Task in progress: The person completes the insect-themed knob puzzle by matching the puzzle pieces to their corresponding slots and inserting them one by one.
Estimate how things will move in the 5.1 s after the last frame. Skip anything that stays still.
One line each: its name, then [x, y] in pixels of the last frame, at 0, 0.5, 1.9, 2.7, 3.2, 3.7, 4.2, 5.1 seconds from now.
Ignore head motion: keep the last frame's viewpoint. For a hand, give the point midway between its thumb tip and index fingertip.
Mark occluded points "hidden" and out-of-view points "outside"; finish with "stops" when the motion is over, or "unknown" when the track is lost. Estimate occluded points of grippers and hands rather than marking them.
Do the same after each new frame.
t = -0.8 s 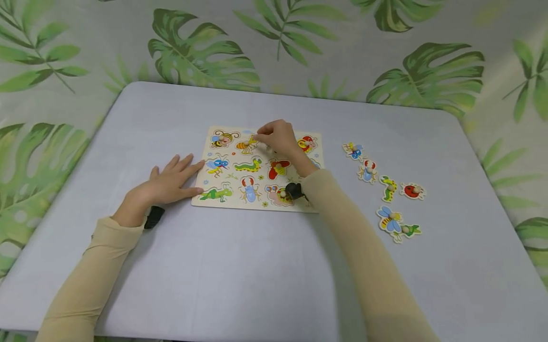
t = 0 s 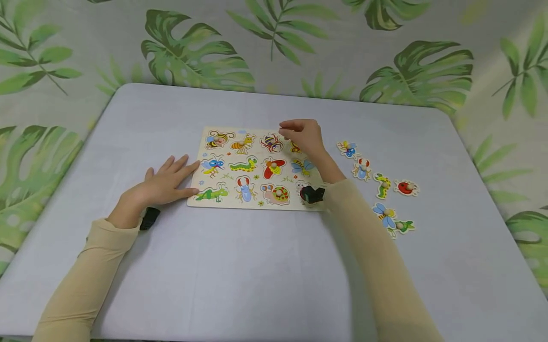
blue mosquito puzzle piece: [347, 148] [347, 148] [348, 149] [346, 150] [344, 150] [340, 150] [333, 150] [317, 152]
right hand: [284, 128] [308, 128] [357, 142] [351, 144] [348, 147] [346, 147] [341, 149] [325, 152]

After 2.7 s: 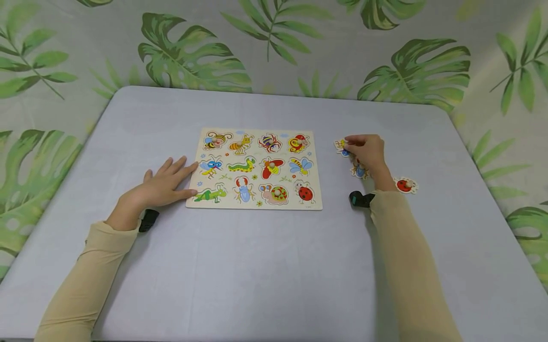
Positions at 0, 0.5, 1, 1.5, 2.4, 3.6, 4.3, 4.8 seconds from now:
blue mosquito puzzle piece: [343, 148] [341, 148] [338, 149] [331, 149] [315, 151] [268, 159] [231, 169] [220, 168]
right hand: [348, 143] [345, 145] [344, 146] [338, 148] [322, 151] [276, 160] [243, 167] [235, 166]

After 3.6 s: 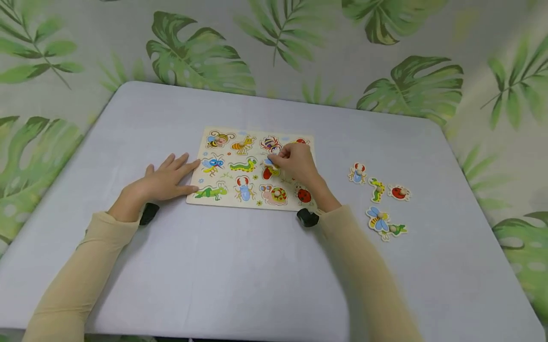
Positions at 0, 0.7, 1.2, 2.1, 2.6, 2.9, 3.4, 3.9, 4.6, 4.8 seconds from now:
blue mosquito puzzle piece: [271, 160] [235, 167] [224, 167] [211, 166] stops
right hand: [278, 162] [247, 166] [239, 165] [222, 167] [220, 169] [219, 168] [218, 169] [215, 164] stops

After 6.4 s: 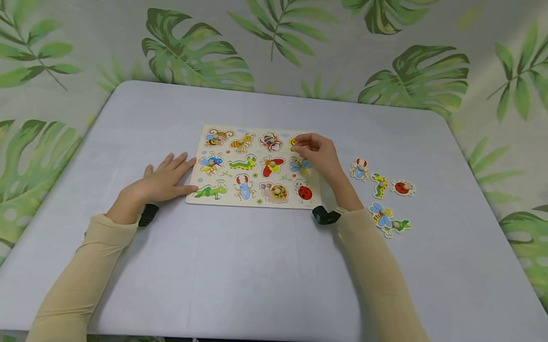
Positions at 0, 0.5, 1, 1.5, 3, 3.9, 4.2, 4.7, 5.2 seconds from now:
blue and red stag beetle puzzle piece: [360, 169] [360, 169] [360, 169] [360, 169] [358, 171] [347, 166] [337, 164] [327, 165] [310, 167]
right hand: [299, 144] [323, 146] [349, 147] [366, 155] [362, 168] [352, 163] [342, 162] [331, 162] [316, 166]

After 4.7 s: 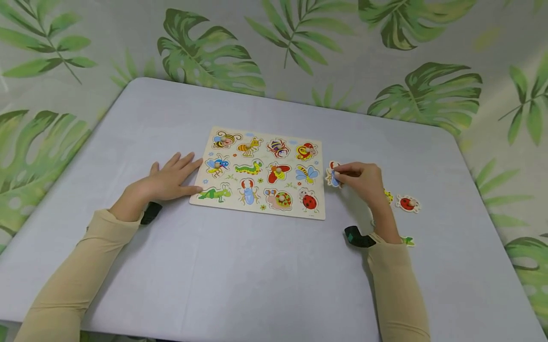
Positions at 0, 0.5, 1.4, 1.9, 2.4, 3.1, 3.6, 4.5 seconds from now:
blue and red stag beetle puzzle piece: [334, 175] [317, 176] [298, 180] [289, 183] [280, 185] [266, 187] [258, 190] [250, 191]
right hand: [337, 172] [323, 175] [302, 179] [292, 181] [284, 183] [269, 185] [261, 187] [253, 187]

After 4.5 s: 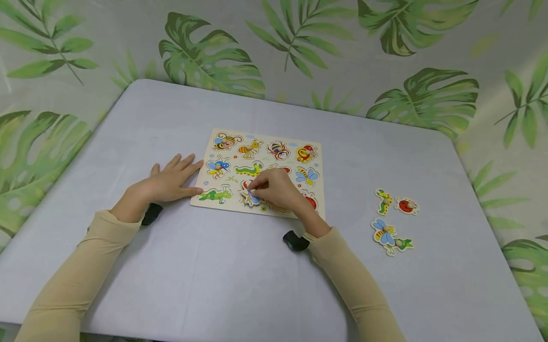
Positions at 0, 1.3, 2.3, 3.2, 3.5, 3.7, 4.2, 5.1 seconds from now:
right hand: [254, 190] [250, 193] [253, 191] [274, 183] [284, 181] [291, 180] [310, 179] [345, 179]

